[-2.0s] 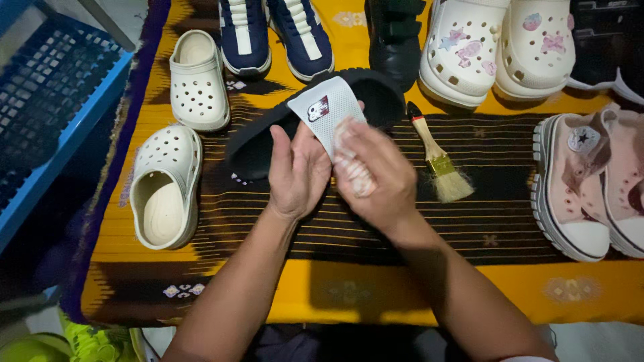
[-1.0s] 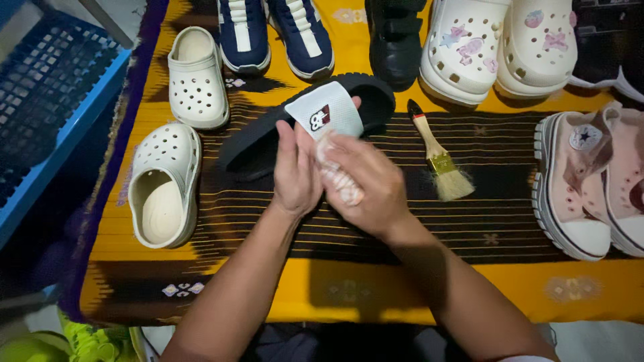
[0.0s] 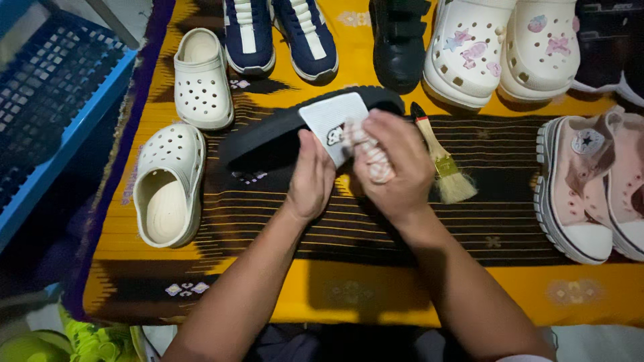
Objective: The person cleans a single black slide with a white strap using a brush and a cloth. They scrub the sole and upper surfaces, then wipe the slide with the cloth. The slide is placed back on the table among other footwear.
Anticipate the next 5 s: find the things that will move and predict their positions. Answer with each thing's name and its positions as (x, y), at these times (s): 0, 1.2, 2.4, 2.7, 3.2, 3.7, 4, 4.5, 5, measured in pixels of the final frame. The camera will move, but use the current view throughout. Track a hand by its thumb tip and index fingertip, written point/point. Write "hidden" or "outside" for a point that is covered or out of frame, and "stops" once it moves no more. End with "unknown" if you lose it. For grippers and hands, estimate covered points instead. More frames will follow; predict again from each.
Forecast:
black slide with white strap: (316, 127) (317, 127) (322, 136) (317, 145) (327, 139) (328, 138) (327, 138) (321, 148) (338, 155)
white and pink checked cloth: (368, 153) (388, 134) (420, 120) (400, 127) (381, 162) (377, 159) (376, 192) (384, 183) (338, 179)
left hand: (299, 130)/(344, 108) (312, 134)/(352, 115) (347, 147)/(349, 121) (339, 143)/(341, 128) (343, 147)/(338, 110) (341, 141)/(332, 104) (344, 140)/(333, 104) (302, 183)/(275, 119) (321, 227)/(268, 157)
right hand: (360, 148)/(369, 121) (375, 140)/(389, 111) (412, 124)/(431, 96) (389, 137)/(401, 110) (381, 176)/(374, 144) (378, 176)/(372, 149) (376, 204)/(361, 180) (388, 194)/(381, 168) (348, 194)/(339, 161)

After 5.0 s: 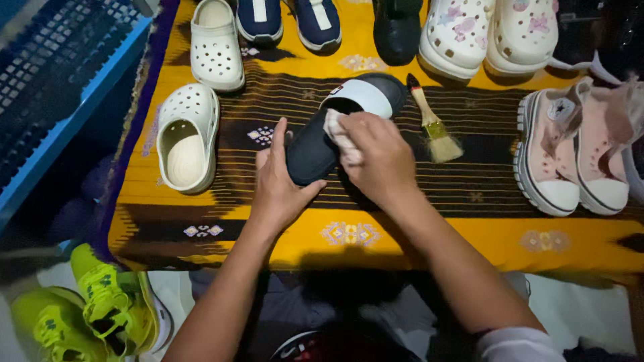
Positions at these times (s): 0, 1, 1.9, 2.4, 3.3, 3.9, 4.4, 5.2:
black slide with white strap: (342, 119) (346, 115) (352, 120) (352, 121) (356, 120) (356, 126) (335, 116) (346, 101)
white and pink checked cloth: (342, 138) (317, 162) (344, 154) (320, 180) (383, 131) (411, 109) (406, 111) (401, 109)
left hand: (323, 186)/(279, 117) (310, 176)/(285, 123) (307, 181)/(304, 149) (307, 178)/(304, 150) (340, 166)/(326, 128) (333, 167)/(332, 137) (312, 152)/(324, 129) (351, 109)/(358, 92)
right hand: (350, 153)/(344, 120) (327, 171)/(320, 143) (345, 175)/(341, 145) (318, 193)/(311, 169) (382, 146)/(383, 116) (398, 129)/(406, 95) (392, 122)/(402, 97) (389, 128)/(394, 97)

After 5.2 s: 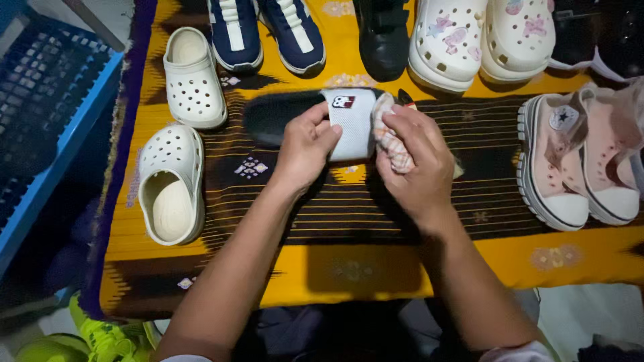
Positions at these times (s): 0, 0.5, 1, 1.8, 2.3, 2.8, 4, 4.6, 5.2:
black slide with white strap: (332, 121) (318, 139) (323, 147) (308, 149) (321, 151) (318, 161) (317, 156) (317, 165) (300, 146)
white and pink checked cloth: (390, 134) (371, 117) (357, 132) (320, 186) (320, 206) (293, 224) (393, 178) (381, 148) (389, 126)
left hand: (339, 130)/(345, 110) (310, 128)/(331, 119) (319, 134)/(333, 139) (314, 131)/(318, 137) (348, 142)/(340, 141) (328, 145)/(325, 131) (310, 241)/(301, 198) (265, 213)/(266, 200) (268, 209)/(263, 189)
right hand: (379, 153)/(382, 123) (365, 132)/(364, 98) (352, 149)/(343, 114) (324, 200)/(309, 182) (325, 228)/(311, 203) (297, 241)/(280, 222) (385, 190)/(384, 162) (374, 158)/(379, 131) (380, 141)/(395, 112)

